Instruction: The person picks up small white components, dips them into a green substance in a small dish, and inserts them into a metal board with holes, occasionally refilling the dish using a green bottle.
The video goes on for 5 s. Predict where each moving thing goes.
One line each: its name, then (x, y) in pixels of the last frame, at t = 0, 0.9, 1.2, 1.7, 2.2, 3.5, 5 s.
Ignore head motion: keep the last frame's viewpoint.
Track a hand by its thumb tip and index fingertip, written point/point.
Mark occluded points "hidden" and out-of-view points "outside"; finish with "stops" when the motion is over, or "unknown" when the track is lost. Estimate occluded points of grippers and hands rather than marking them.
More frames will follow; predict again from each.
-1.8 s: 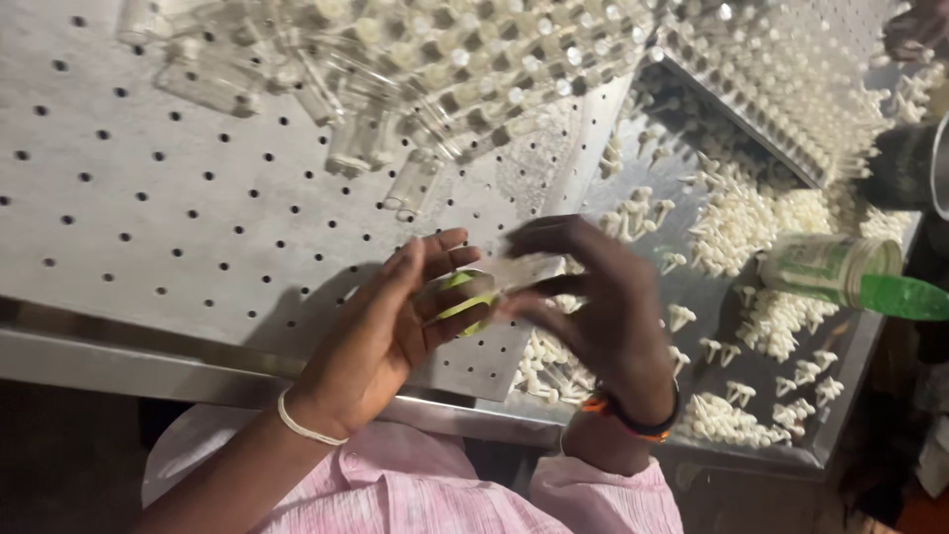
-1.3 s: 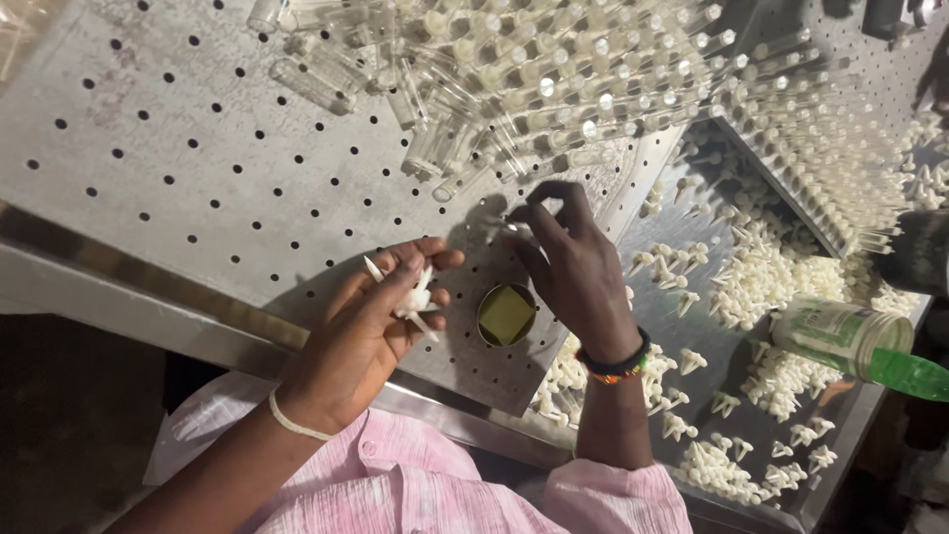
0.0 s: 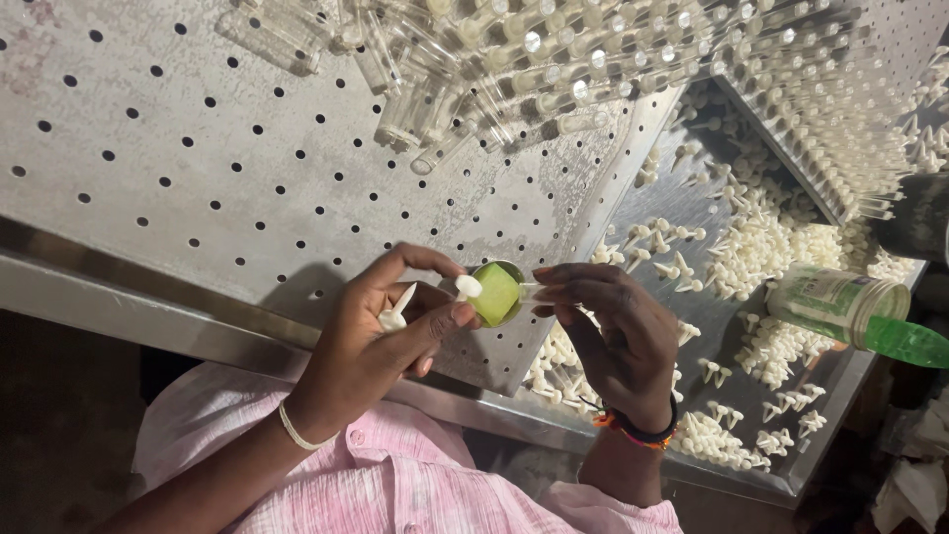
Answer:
bunch of small white components: (396, 311) (403, 320) (406, 314) (397, 313) (397, 308) (416, 277) (476, 299)
clear tube: (534, 292) (515, 299) (683, 123) (683, 91) hidden hidden hidden
clear tube: (442, 150) (442, 150) (442, 150) (442, 150) (481, 186) (679, 159) hidden
left hand: (464, 316)/(463, 287) (461, 322)/(475, 296) (407, 274)/(440, 263) (411, 277)/(432, 289) (421, 295)/(443, 287) (434, 282)/(460, 269) (450, 313)/(466, 296)
right hand: (556, 303)/(557, 287) (526, 307)/(525, 287) (685, 131)/(692, 118) (678, 87)/(692, 72) (491, 200)/(493, 173) (655, 178)/(649, 161) (535, 306)/(547, 287)

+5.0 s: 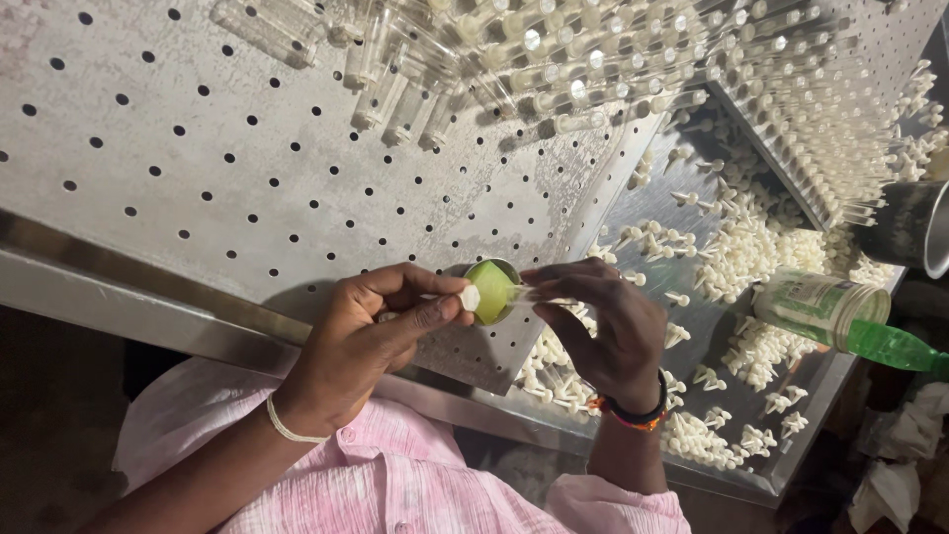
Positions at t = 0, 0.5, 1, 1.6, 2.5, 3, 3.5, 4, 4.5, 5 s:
bunch of small white components: (469, 298) (443, 282) (399, 282) (421, 271) (469, 297) (469, 294) (440, 300) (410, 306) (406, 289) (428, 289)
clear tube: (526, 294) (506, 269) (679, 124) hidden hidden hidden hidden hidden hidden hidden
clear tube: hidden hidden hidden (576, 220) (497, 297) (497, 293) (511, 303) (611, 208) (686, 134) hidden
clear tube: hidden hidden hidden hidden (440, 122) (440, 122) (440, 122) (440, 122) (440, 122) (525, 237)
left hand: (443, 311)/(459, 295) (449, 295)/(460, 267) (413, 286)/(412, 251) (419, 291)/(424, 263) (446, 309)/(460, 290) (446, 304)/(462, 289) (464, 318)/(477, 300) (456, 295)/(459, 250) (423, 308)/(415, 263) (426, 301)/(427, 263)
right hand: (527, 306)/(540, 287) (536, 264)/(535, 242) (654, 110)/(671, 105) (536, 231)/(544, 227) (512, 302)/(516, 291) (521, 294)/(521, 284) (546, 308)/(538, 293) (610, 222)/(609, 215) (659, 133)/(681, 119) (512, 247)/(526, 218)

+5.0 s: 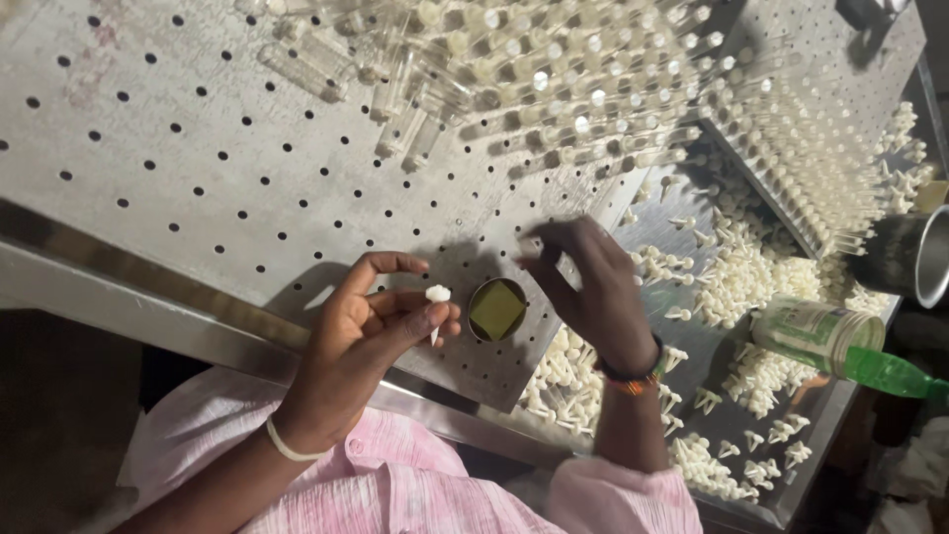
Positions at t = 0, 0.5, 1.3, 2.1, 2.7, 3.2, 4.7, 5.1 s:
bunch of small white components: (437, 298) (468, 296) hidden hidden hidden hidden hidden hidden
bunch of small white components: hidden hidden hidden (577, 314) (682, 280) (418, 266) (417, 322) (419, 320)
clear tube: (531, 248) (516, 301) (650, 170) hidden hidden hidden hidden hidden
clear tube: (424, 141) (424, 141) (424, 141) (424, 141) (424, 141) (424, 141) (515, 324) (512, 315)
left hand: (437, 310)/(437, 273) (446, 308)/(467, 291) (434, 292)/(450, 280) (468, 292)/(479, 286) (449, 259)/(469, 256) (406, 238)/(423, 238) (467, 329)/(481, 321) (474, 321)/(484, 309)
right hand: (518, 258)/(531, 230) (526, 319)/(540, 301) (639, 182)/(637, 171) (556, 322)/(577, 283) (658, 276)/(673, 259) (490, 169)/(475, 135) (515, 336)/(531, 320) (514, 323)/(525, 306)

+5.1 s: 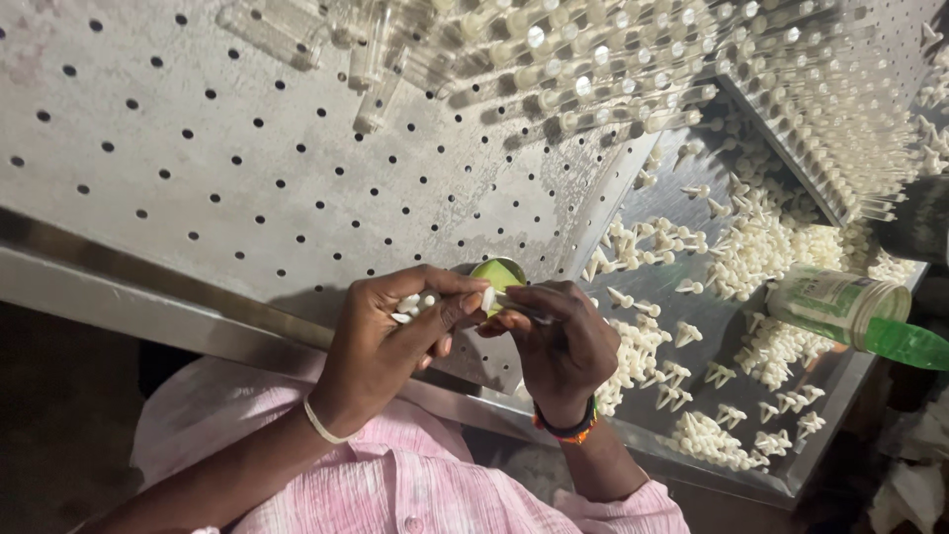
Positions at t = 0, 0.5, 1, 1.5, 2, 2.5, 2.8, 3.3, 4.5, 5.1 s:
bunch of small white components: (412, 307) (418, 294) (422, 316) (391, 302) (409, 309) (405, 309) (396, 289) (401, 296) (392, 303) (396, 316)
clear tube: (509, 301) (657, 149) hidden hidden hidden hidden hidden hidden hidden hidden
clear tube: (377, 104) (377, 104) (401, 90) (559, 278) (526, 298) (504, 301) (643, 180) (655, 148) hidden hidden
clear tube: hidden hidden hidden (413, 80) (413, 80) (413, 80) (413, 80) (413, 80) (505, 298) (499, 304)
left hand: (469, 308)/(480, 295) (425, 267)/(462, 285) (427, 289)/(457, 301) (430, 293)/(442, 283) (448, 310)/(464, 299) (457, 312)/(470, 300) (429, 292)/(438, 267) (418, 291)/(430, 277) (444, 299)/(459, 285) (454, 307)/(467, 293)
right hand: (511, 309)/(523, 291) (639, 143)/(657, 137) (460, 140)/(411, 110) (536, 283)/(556, 250) (529, 314)/(548, 291) (503, 313)/(509, 294) (631, 193)/(630, 186) (650, 150)/(660, 136) (514, 310)/(515, 278) (497, 310)/(508, 293)

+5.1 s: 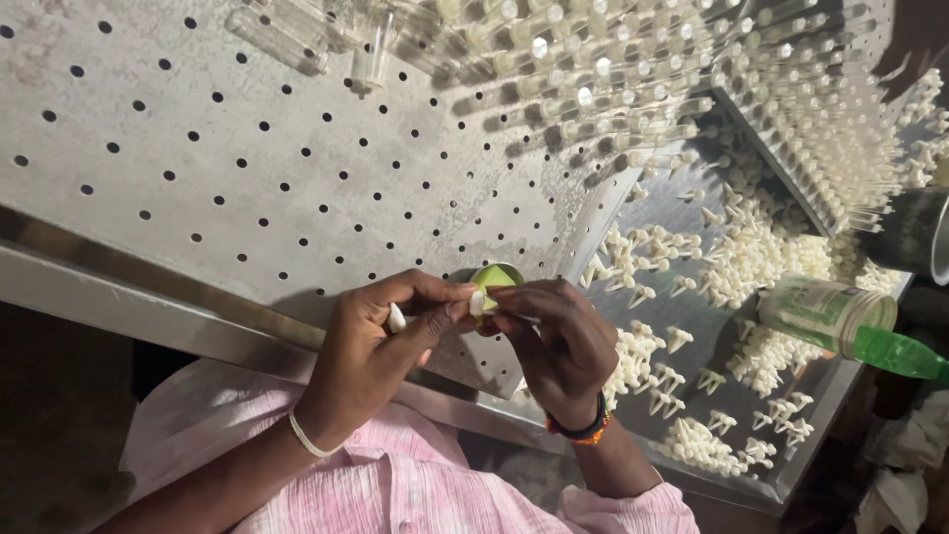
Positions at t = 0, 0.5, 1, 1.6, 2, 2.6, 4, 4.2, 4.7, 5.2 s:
bunch of small white components: (396, 316) (405, 292) (408, 296) (406, 309) (417, 314) (396, 277) (442, 288) (447, 280) (477, 302) hidden
clear tube: (504, 304) (616, 154) hidden hidden hidden hidden hidden hidden hidden hidden
clear tube: hidden hidden (453, 88) (514, 301) (506, 313) (645, 197) hidden hidden hidden hidden
clear tube: hidden hidden hidden hidden hidden hidden (538, 213) (523, 306) (534, 308) (599, 246)
left hand: (453, 308)/(466, 294) (432, 295)/(448, 277) (436, 294)/(445, 311) (448, 301)/(460, 282) (457, 322)/(475, 306) (411, 281)/(422, 266) (439, 308)/(445, 282) (442, 302)/(451, 270) (452, 310)/(473, 299) (452, 301)/(462, 255)
right hand: (497, 311)/(508, 295) (608, 149)/(615, 142) (445, 92)/(461, 70) (516, 319)/(516, 293) (514, 330)/(524, 300) (638, 189)/(647, 173) (528, 223)/(533, 184) (527, 316)/(535, 283) (549, 313)/(558, 297) (600, 257)/(599, 234)

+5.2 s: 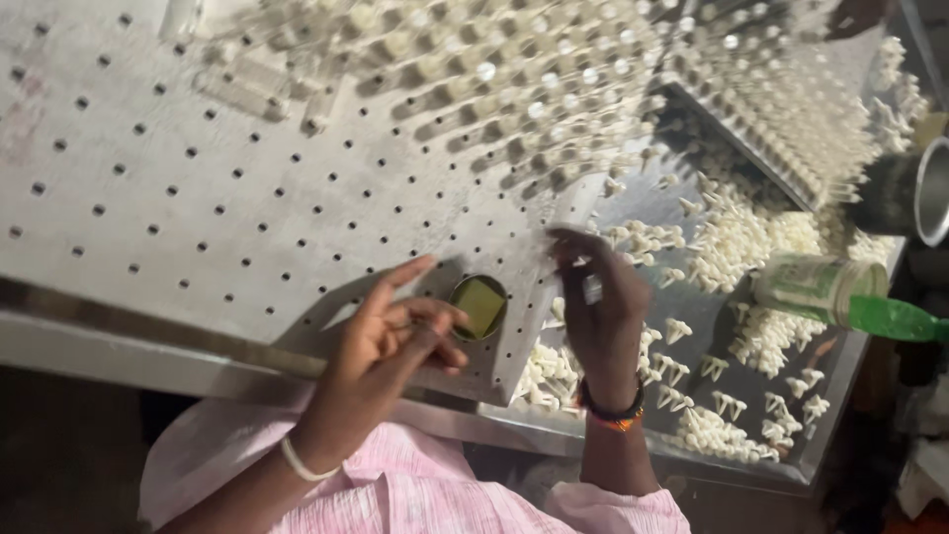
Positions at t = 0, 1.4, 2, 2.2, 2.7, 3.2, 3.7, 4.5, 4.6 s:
perforated metal board: (326, 156) (419, 107) (411, 116) (406, 99) stops
small dish with green sponge: (476, 307) (476, 307) (476, 307) (476, 307) (476, 307) (476, 307) (476, 307) (523, 292) (475, 291)
handful of clear tubes: hidden hidden hidden outside outside outside (353, 140) (423, 112) (423, 112)
left hand: (433, 322)/(440, 278) (101, 134)/outside outside outside outside outside (347, 161)/(407, 160) (334, 208)/outside (301, 189)/outside
right hand: (574, 262)/(568, 241) (629, 203)/(640, 176) (627, 201)/(637, 176) (617, 199)/(624, 177) (667, 181)/(673, 164) (585, 191)/(599, 171) (601, 228)/(619, 208) (495, 315)/(551, 251) (461, 319)/(507, 247)

